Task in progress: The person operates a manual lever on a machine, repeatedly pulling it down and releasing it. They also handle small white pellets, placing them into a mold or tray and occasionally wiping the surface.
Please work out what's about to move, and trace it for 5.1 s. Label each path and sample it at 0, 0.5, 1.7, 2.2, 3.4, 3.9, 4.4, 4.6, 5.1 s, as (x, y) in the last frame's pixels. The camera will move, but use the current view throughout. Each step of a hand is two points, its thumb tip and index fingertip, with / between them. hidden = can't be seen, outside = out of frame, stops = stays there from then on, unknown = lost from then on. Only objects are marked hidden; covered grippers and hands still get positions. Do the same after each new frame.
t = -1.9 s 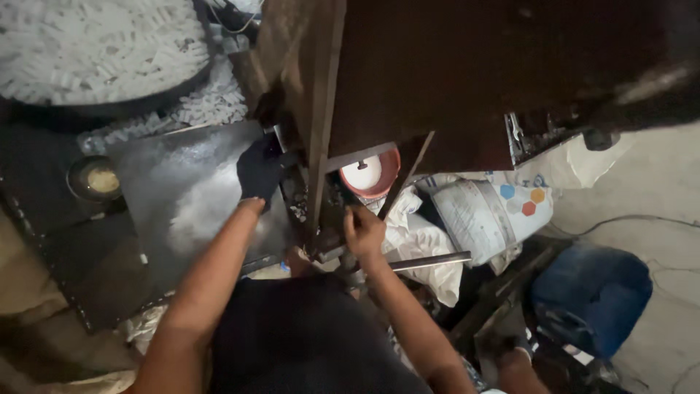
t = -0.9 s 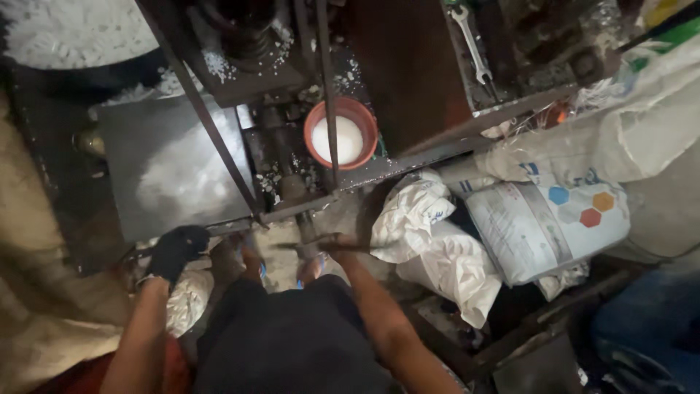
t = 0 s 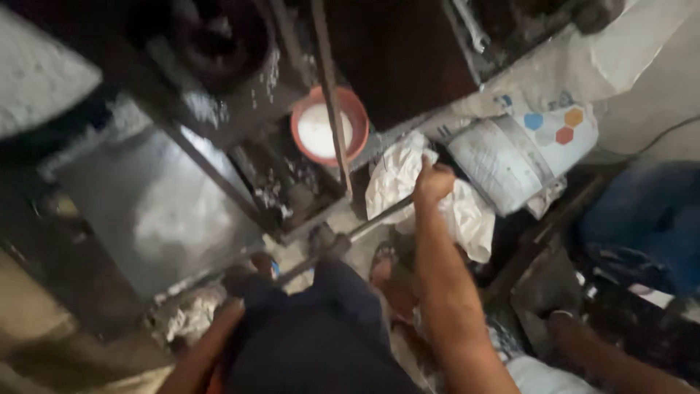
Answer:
black-handled control lever: outside outside outside outside (691, 16) (689, 9) outside stops
left hand: (272, 301)/(265, 298) (275, 223)/(263, 208) (270, 196)/(281, 201) (268, 196)/(282, 206) (271, 202)/(282, 205) (274, 199)/(283, 201) (269, 200)/(273, 195) (271, 198)/(270, 193) (276, 194)/(273, 191)
right hand: (424, 156)/(435, 166) (419, 152)/(422, 158) outside outside outside outside (447, 91)/(453, 80) (328, 124)/(323, 115) (312, 138)/(315, 136)

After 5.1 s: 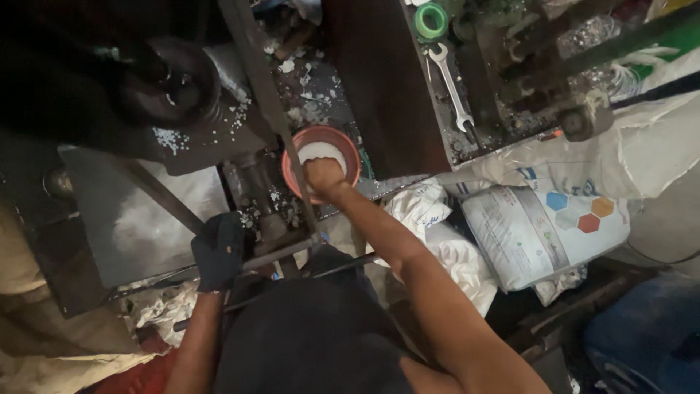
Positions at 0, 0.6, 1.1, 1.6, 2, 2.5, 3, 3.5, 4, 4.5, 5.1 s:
metal T-bar screw handle: (301, 279) (301, 279) (301, 279) (301, 279) (301, 279) (301, 279) (301, 279) (299, 279) (270, 293) (305, 279) (278, 283)
handful of white pellets: (322, 166) (340, 158) (234, 58) (204, 44) hidden hidden hidden hidden hidden hidden hidden
left hand: (234, 220)/(235, 216) (223, 228)/(233, 223) (235, 225)/(246, 223) (239, 229)/(248, 225) (234, 232)/(242, 227) (220, 229)/(228, 224) (227, 275)/(223, 262) (222, 311)/(222, 307) (224, 299)/(219, 295) (160, 264)/(165, 253) (146, 175)/(127, 158)
right hand: (305, 173)/(310, 172) (343, 132)/(344, 149) outside/(225, 24) outside outside/(250, 16) (320, 172)/(316, 164) (400, 218)/(402, 212) (425, 215)/(416, 234) (387, 297)/(369, 318) (179, 308)/(187, 306) (256, 161)/(261, 158)

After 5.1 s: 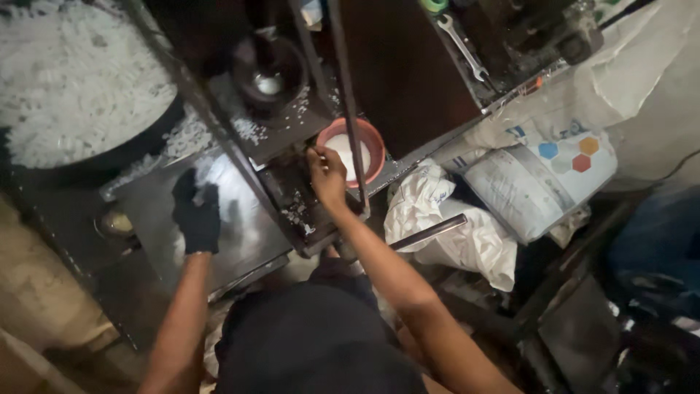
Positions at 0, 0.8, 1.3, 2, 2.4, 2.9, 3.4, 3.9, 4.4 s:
metal mold block with pins: (257, 164) (229, 162) (198, 229) (189, 235) (189, 235) (189, 235) (188, 244) (213, 241) (223, 229)
narrow metal mold plate: hidden hidden (217, 234) (227, 253) (240, 200) hidden hidden hidden hidden
left hand: (212, 189)/(192, 177) (232, 180)/(216, 159) (194, 246)/(174, 241) (234, 284)/(212, 259) (253, 217)/(238, 197) (257, 170)/(250, 156) (212, 265)/(169, 219) (198, 222)/(208, 213) (243, 252)/(213, 204)
right hand: (312, 153)/(313, 152) (298, 149)/(294, 145) (239, 264)/(239, 245) (214, 275)/(228, 218) (300, 219)/(300, 213) (310, 206)/(312, 199) (305, 205)/(307, 200) (310, 206)/(313, 200) (309, 209)/(310, 204)

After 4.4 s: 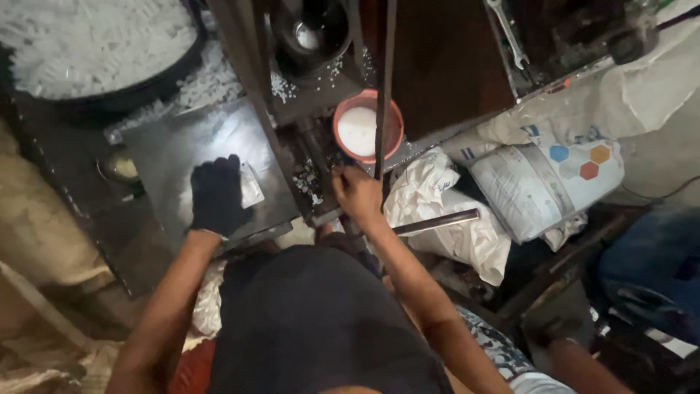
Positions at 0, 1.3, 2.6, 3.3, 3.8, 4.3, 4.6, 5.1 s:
metal mold block with pins: (245, 187) (215, 195) (207, 192) (196, 197) (209, 196) stops
narrow metal mold plate: hidden hidden hidden hidden hidden (271, 157) (250, 206) (238, 190)
left hand: (264, 213)/(238, 160) (197, 179)/(199, 174) (229, 222)/(181, 194) (224, 209)/(208, 208) (278, 156)/(263, 134) (272, 168)/(263, 154) (242, 230)/(230, 218) (231, 210)/(201, 187)
right hand: (335, 178)/(335, 173) (229, 200)/(235, 201) (181, 77)/(175, 75) (210, 193)/(192, 180) (336, 172)/(340, 174) (328, 190)/(329, 187) (263, 216)/(269, 184) (238, 194)/(251, 174)

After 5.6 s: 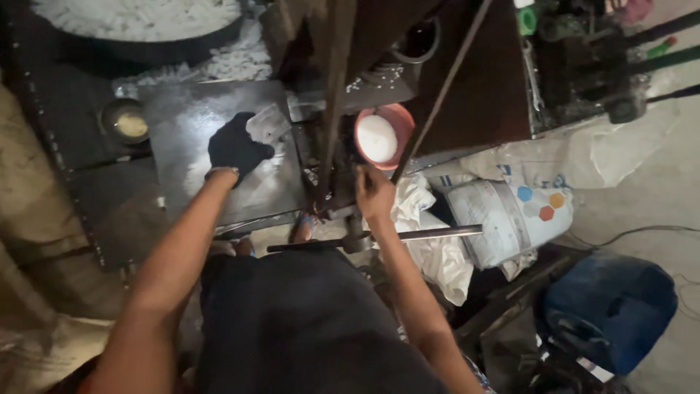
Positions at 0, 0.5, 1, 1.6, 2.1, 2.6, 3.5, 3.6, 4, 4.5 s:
metal T-bar screw handle: (355, 241) (355, 241) (355, 241) (355, 241) (341, 239) (359, 249) (369, 241) (383, 243) (388, 247) (388, 247)
black-handled control lever: (676, 94) (676, 94) (676, 94) (676, 94) (676, 94) (676, 94) (676, 94) (676, 94) outside outside
metal mold block with pins: (266, 124) (290, 96) (296, 91) (306, 102) (314, 110) stops
left hand: (272, 151)/(254, 118) (299, 116)/(283, 78) (311, 105)/(297, 88) (280, 138)/(286, 132) (255, 242)/(251, 231) (267, 270)/(259, 263) (346, 190)/(340, 176) (347, 175)/(345, 173) (350, 170)/(352, 164) (344, 172)/(350, 176)
right hand: (359, 168)/(360, 167) (354, 166)/(356, 166) (359, 165)/(362, 163) (381, 199)/(385, 196) (352, 235)/(351, 226) (490, 219)/(475, 209) (451, 178)/(450, 184) (480, 170)/(478, 173) outside outside

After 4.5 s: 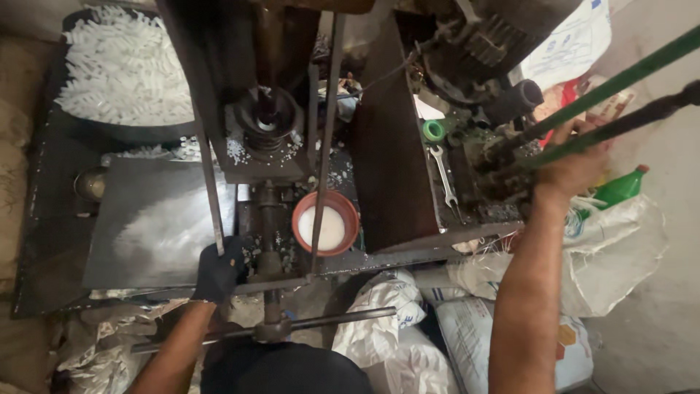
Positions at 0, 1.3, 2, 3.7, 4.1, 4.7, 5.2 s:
metal T-bar screw handle: (272, 331) (272, 331) (272, 331) (281, 323) (246, 321) (269, 322) (283, 329)
black-handled control lever: (569, 166) (566, 167) (586, 207) (520, 180) (520, 180) (520, 180) hidden
left hand: (240, 242)/(248, 247) (243, 241)/(248, 250) (238, 238)/(247, 242) (204, 333)/(198, 332) (196, 331)/(203, 329) (162, 260)/(171, 260) (250, 199)/(245, 187)
right hand: (566, 118)/(571, 125) (579, 125)/(572, 140) (572, 174)/(578, 196) (409, 291)/(396, 301) (194, 365)/(194, 360) (165, 308)/(166, 311) (291, 195)/(286, 197)

